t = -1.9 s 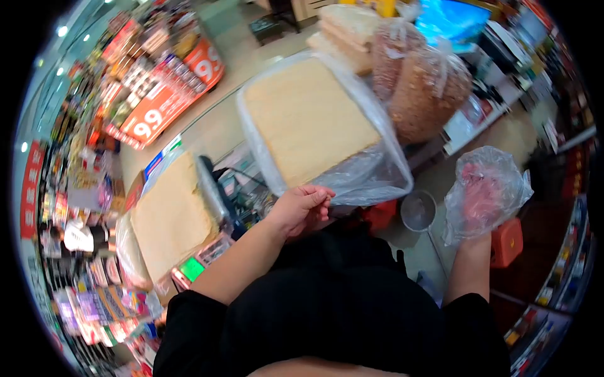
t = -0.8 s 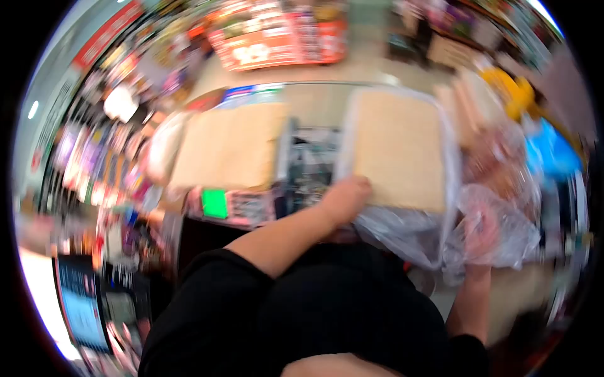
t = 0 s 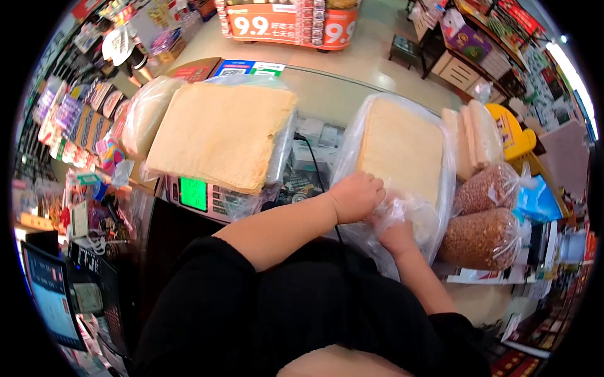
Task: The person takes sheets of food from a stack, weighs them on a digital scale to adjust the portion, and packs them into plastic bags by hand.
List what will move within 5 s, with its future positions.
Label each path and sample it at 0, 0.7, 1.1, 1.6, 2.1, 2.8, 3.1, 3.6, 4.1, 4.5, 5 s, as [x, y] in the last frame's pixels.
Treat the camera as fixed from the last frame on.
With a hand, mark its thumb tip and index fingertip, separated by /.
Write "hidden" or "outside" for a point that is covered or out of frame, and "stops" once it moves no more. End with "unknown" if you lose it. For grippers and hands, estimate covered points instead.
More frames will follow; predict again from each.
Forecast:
small batch of tofu sheets: [401, 154] [401, 154] [417, 135] [413, 134] [404, 160] [404, 160] [435, 130] [404, 158] [467, 38] [225, 74] [215, 129]
small crumpled clear plastic bag: [401, 215] [399, 208] [467, 182] [455, 179] [396, 210] [400, 208] [478, 183] [404, 201] hidden [330, 15] [348, 129]
left hand: [371, 205]/[373, 199] [372, 202]/[374, 197] [356, 210]/[360, 204] [374, 196]/[378, 191] [376, 196]/[376, 190] [370, 199]/[373, 194] [356, 212]/[360, 207] [375, 199]/[381, 191] [328, 173]/[315, 131] [128, 124]/[140, 116] [138, 142]/[136, 125]
right hand: [380, 217]/[384, 200] [378, 210]/[382, 202] [433, 181]/[429, 178] [423, 177]/[422, 172] [379, 213]/[385, 197] [383, 209]/[388, 195] [446, 181]/[447, 172] [386, 206]/[391, 198] [566, 105]/[557, 88] [284, 0]/[284, 6] [347, 105]/[349, 107]

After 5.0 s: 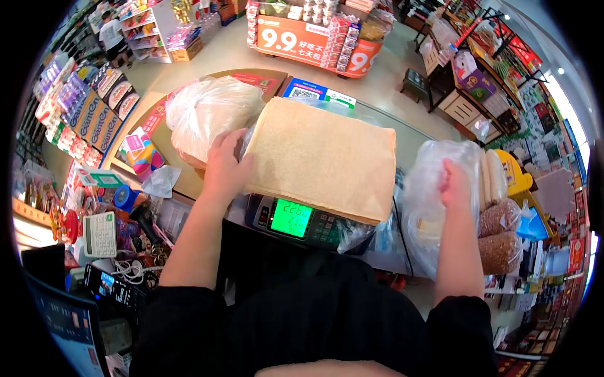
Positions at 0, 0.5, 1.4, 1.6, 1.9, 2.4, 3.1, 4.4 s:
single tofu sheet: [446, 199] [446, 199] [446, 199] [446, 199] [446, 199] [446, 202] [447, 199] [500, 140]
small crumpled clear plastic bag: [444, 179] [464, 254] [440, 246] [465, 239] [440, 226] [442, 221] [441, 220] [551, 94]
left hand: [247, 156]/[242, 133] [278, 173]/[284, 152] [268, 227]/[271, 211] [279, 238]/[282, 222] [309, 243]/[313, 227] [315, 244]/[315, 229] [305, 252]/[306, 237] [354, 236]/[359, 192]
right hand: [446, 163]/[445, 163] [474, 236]/[471, 234] [425, 256]/[427, 256] [449, 235]/[450, 237] [425, 238]/[427, 239] [426, 234]/[432, 235] [428, 235]/[431, 235] [539, 88]/[528, 82]

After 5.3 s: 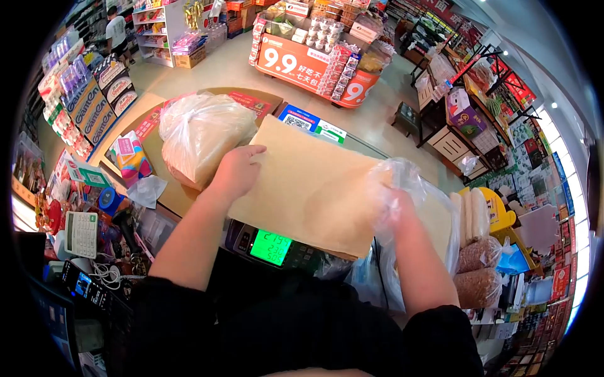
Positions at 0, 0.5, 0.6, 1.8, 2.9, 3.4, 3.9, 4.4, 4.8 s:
stack of tofu sheets: [304, 191] [307, 192] [306, 190] [352, 211] [366, 206] [348, 174] [387, 181] [453, 243] [353, 267]
clear plastic bag with handles: [332, 267] [332, 267] [332, 267] [332, 267] [332, 267] [332, 267] [332, 267] [303, 188] [331, 180]
small crumpled clear plastic bag: [394, 193] [402, 218] [376, 223] [404, 240] [448, 246] [417, 206] [422, 236] [411, 286] [403, 288]
left hand: [259, 170]/[263, 153] [251, 164]/[242, 165] [253, 162]/[244, 167] [382, 233]/[380, 200] [357, 214]/[370, 200] [349, 204]/[339, 155] [391, 191]/[370, 151] [228, 212]/[216, 199] [280, 167]/[279, 169]
right hand: [385, 186]/[378, 188] [388, 210]/[381, 209] [368, 207]/[366, 203] [399, 216]/[389, 206] [443, 222]/[431, 215] [387, 221]/[387, 193] [423, 214]/[401, 192] [431, 261]/[409, 231] [398, 281]/[374, 255]

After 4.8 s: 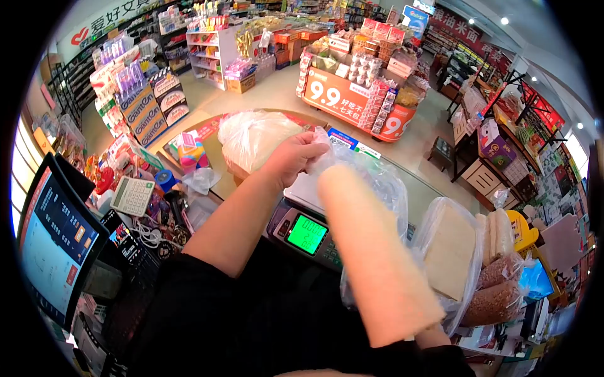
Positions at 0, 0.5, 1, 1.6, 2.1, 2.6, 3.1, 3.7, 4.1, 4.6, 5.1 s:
stack of tofu sheets: [377, 254] [391, 253] [352, 237] [371, 180] [351, 187] stops
clear plastic bag with handles: [363, 179] [355, 170] [375, 161] [339, 195] [368, 192] [433, 192] [382, 202] [324, 190] [325, 188] [332, 189] [347, 195]
small crumpled clear plastic bag: [417, 258] [408, 263] [400, 267] [378, 205] [480, 232] [450, 233] stops
left hand: [325, 145]/[324, 150] [327, 140]/[337, 146] [335, 185]/[338, 184] [228, 258]/[254, 259] [277, 220]/[285, 192] [354, 209]/[363, 185] [395, 231]/[405, 215] [383, 243]/[381, 230] [373, 229]/[371, 223] [379, 206]/[382, 206] [350, 187]/[343, 188]
right hand: [413, 243]/[394, 227] [410, 251]/[390, 238] [396, 238]/[371, 229] [381, 181]/[368, 175] [478, 227]/[481, 220] [404, 258]/[432, 231] [434, 301]/[430, 295] [376, 219]/[361, 211] [377, 223]/[377, 218] [381, 208]/[382, 199] [392, 217]/[395, 218]

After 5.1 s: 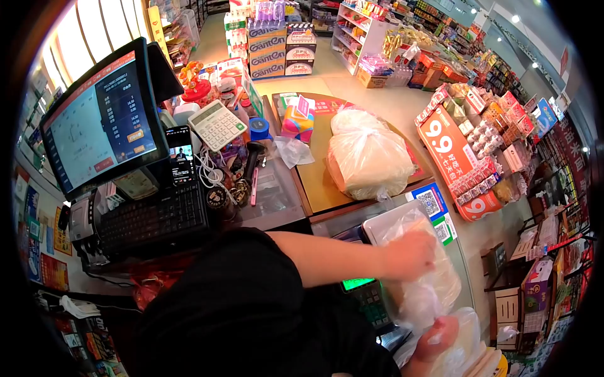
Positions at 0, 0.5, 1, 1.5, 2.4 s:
clear plastic bag with handles: [421, 278] [419, 268] [424, 260] [421, 265] [421, 268]
left hand: [427, 270]/[420, 266] [423, 271]/[428, 264] [413, 271]/[417, 267] [426, 276]/[414, 282] [420, 274]/[424, 274]
right hand: [436, 319]/[436, 320] [429, 284]/[435, 270] [411, 288]/[421, 269] [435, 324]/[408, 333] [390, 288]/[400, 279]

